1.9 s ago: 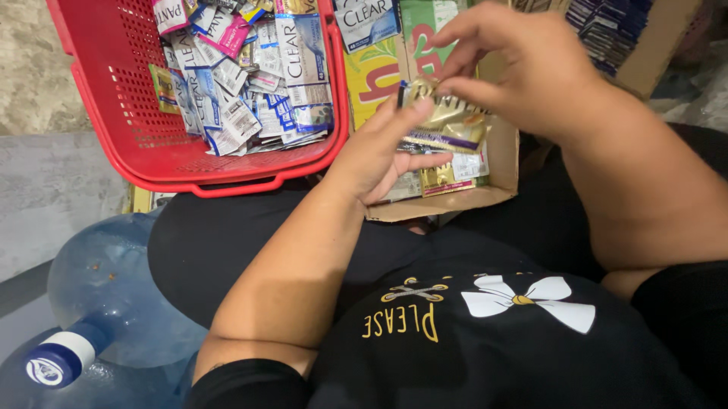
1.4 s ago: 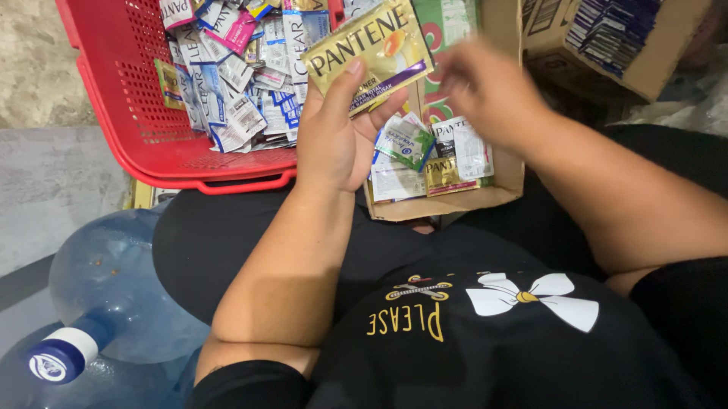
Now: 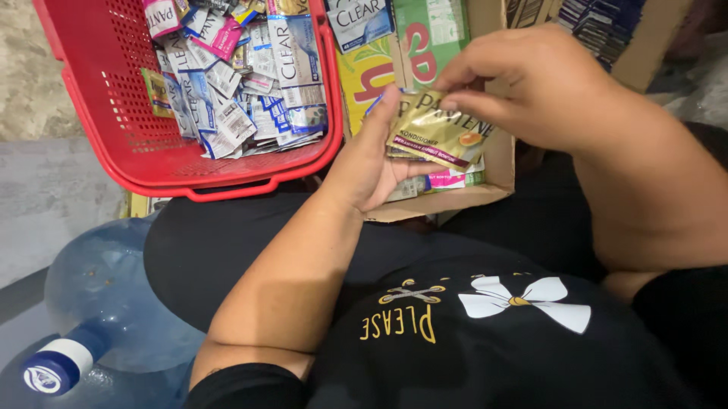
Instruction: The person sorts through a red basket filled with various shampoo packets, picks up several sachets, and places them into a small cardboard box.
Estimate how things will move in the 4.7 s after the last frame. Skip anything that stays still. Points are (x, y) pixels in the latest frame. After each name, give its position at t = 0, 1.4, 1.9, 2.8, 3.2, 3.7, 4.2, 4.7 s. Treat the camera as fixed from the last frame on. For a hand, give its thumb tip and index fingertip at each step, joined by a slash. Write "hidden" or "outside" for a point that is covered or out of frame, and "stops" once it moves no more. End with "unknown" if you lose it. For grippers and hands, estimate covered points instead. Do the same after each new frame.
stack of Pantene sachets: (415, 131) (376, 68) (381, 74) (392, 92) (406, 111) (406, 113) (403, 104) (354, 61)
gold Pantene sachet with pink stripe: (444, 131) (374, 62) (380, 69) (370, 83) hidden hidden hidden hidden
pink and white Pantene sachet: hidden (453, 162) (446, 155) (401, 95) (408, 114) (408, 116) (405, 105) (355, 61)
black and white Pantene sachet: (457, 158) (457, 158) (457, 158) (457, 158) (457, 158) (457, 158) (450, 147) (446, 143)
left hand: (390, 91)/(430, 91) (363, 84)/(369, 58) (370, 88)/(372, 63) (397, 99)/(393, 67) (407, 108)/(404, 81) (412, 106)/(411, 81) (403, 97)/(404, 78) (340, 71)/(335, 51)
right hand: (447, 112)/(447, 86) (459, 147)/(448, 140) (473, 137)/(453, 151) (433, 99)/(426, 70) (422, 146)/(389, 65) (415, 150)/(387, 82) (405, 150)/(400, 52) (456, 166)/(445, 116)

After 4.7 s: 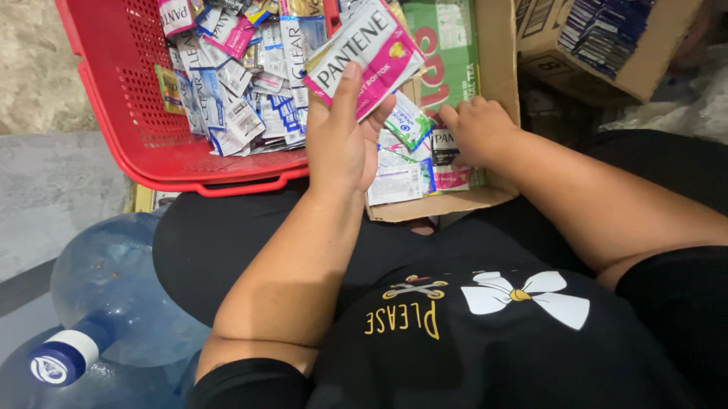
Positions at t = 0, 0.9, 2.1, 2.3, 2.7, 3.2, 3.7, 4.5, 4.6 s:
stack of Pantene sachets: (364, 61) (441, 115) (374, 75) (387, 81) (409, 85) (410, 88) (457, 20) (441, 8) (440, 8)
pink and white Pantene sachet: (365, 61) (412, 119) hidden hidden hidden hidden hidden hidden hidden
black and white Pantene sachet: (452, 145) (467, 117) (375, 80) (388, 84) hidden hidden hidden hidden hidden
pink and white Pantene sachet: (453, 176) (453, 176) (440, 188) (438, 190) (417, 90) (410, 90) (456, 23) (441, 12) (439, 12)
left hand: (350, 71)/(346, 51) (400, 92)/(427, 86) (359, 88)/(350, 63) (374, 95)/(367, 72) (378, 93)/(391, 66) (406, 97)/(401, 79) (434, 94)/(404, 68) (447, 98)/(431, 72) (447, 98)/(432, 71)
right hand: (460, 169)/(450, 119) (479, 101)/(470, 87) (453, 178)/(447, 168) (473, 179)/(446, 142) (443, 89)/(447, 37) (432, 97)/(431, 43) (462, 20)/outside (450, 20)/outside (445, 29)/outside

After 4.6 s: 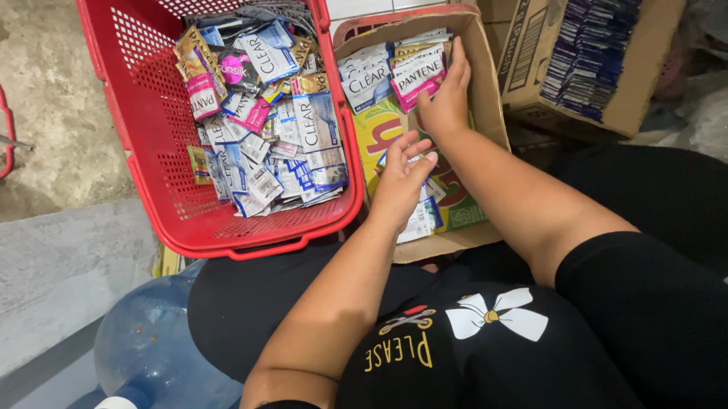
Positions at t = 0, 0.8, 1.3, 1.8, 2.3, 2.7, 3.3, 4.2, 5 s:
stack of Pantene sachets: (419, 75) (415, 71) (419, 74) (420, 75) (413, 72) (416, 67) (411, 62) (387, 103) (387, 103)
pink and white Pantene sachet: (419, 77) (415, 71) (421, 75) (422, 76) (413, 74) (415, 70) (411, 63) (387, 102) (387, 102)
gold Pantene sachet with purple stripe: hidden hidden hidden hidden hidden hidden hidden (384, 218) (390, 188)
left hand: (432, 158)/(416, 133) (428, 158)/(418, 138) (427, 157)/(419, 138) (417, 139)/(397, 116) (414, 99)/(375, 69) (410, 94)/(383, 65) (419, 110)/(384, 80) (286, 125)/(288, 100) (388, 176)/(405, 153)
right hand: (425, 91)/(461, 40) (406, 105)/(412, 77) (403, 110)/(389, 78) (416, 115)/(416, 81) (418, 96)/(450, 53) (422, 91)/(449, 50) (422, 90)/(446, 36) (401, 224)/(399, 199) (426, 171)/(419, 181)

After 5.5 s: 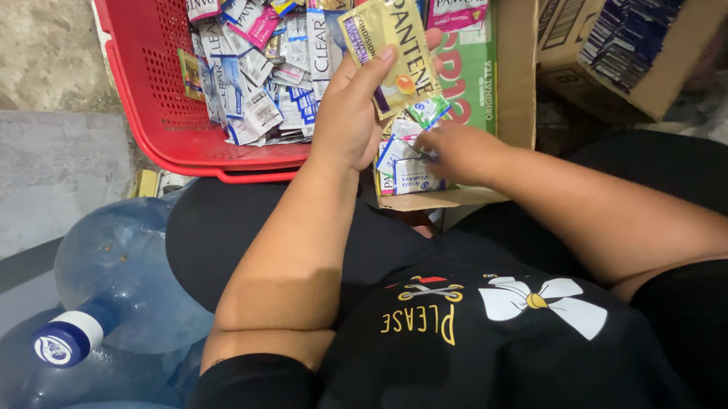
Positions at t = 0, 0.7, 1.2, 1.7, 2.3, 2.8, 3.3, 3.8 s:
gold Pantene sachet with purple stripe: (390, 55) (388, 55) (392, 56) (394, 60) (398, 61) (389, 84) hidden hidden
pink and white Pantene sachet: (387, 182) (387, 182) (387, 182) (387, 182) (408, 163) (446, 38) (381, 55) (366, 73)
white and blue sachet: (417, 175) (397, 166) (438, 156) (479, 146) (477, 150) stops
left hand: (388, 51)/(411, 20) (387, 53)/(405, 23) (392, 56)/(409, 25) (390, 55)/(413, 25) (384, 53)/(415, 25) (378, 54)/(408, 28) (382, 57)/(402, 24) (373, 53)/(403, 26)
right hand: (433, 169)/(423, 148) (419, 166)/(385, 144) (424, 178)/(415, 158) (415, 177)/(395, 137) (420, 170)/(412, 160) (454, 82)/(467, 63) (421, 122)/(424, 117) (411, 171)/(393, 136)

